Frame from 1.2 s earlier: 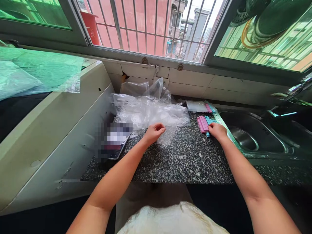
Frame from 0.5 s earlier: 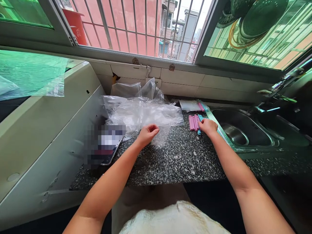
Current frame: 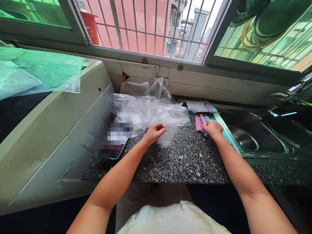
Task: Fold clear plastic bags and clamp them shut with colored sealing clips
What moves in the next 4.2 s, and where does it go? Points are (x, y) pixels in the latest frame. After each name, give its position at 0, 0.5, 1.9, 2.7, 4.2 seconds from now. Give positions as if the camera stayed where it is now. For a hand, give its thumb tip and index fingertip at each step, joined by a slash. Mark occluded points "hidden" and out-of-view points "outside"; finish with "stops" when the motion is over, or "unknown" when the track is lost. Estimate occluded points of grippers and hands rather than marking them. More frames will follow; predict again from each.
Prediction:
pink sealing clip: (202, 121) (182, 119) (170, 133) stops
right hand: (204, 124)/(206, 125) (185, 124)/(187, 126) (173, 135)/(175, 136) (171, 136)/(176, 137) (173, 136)/(178, 140)

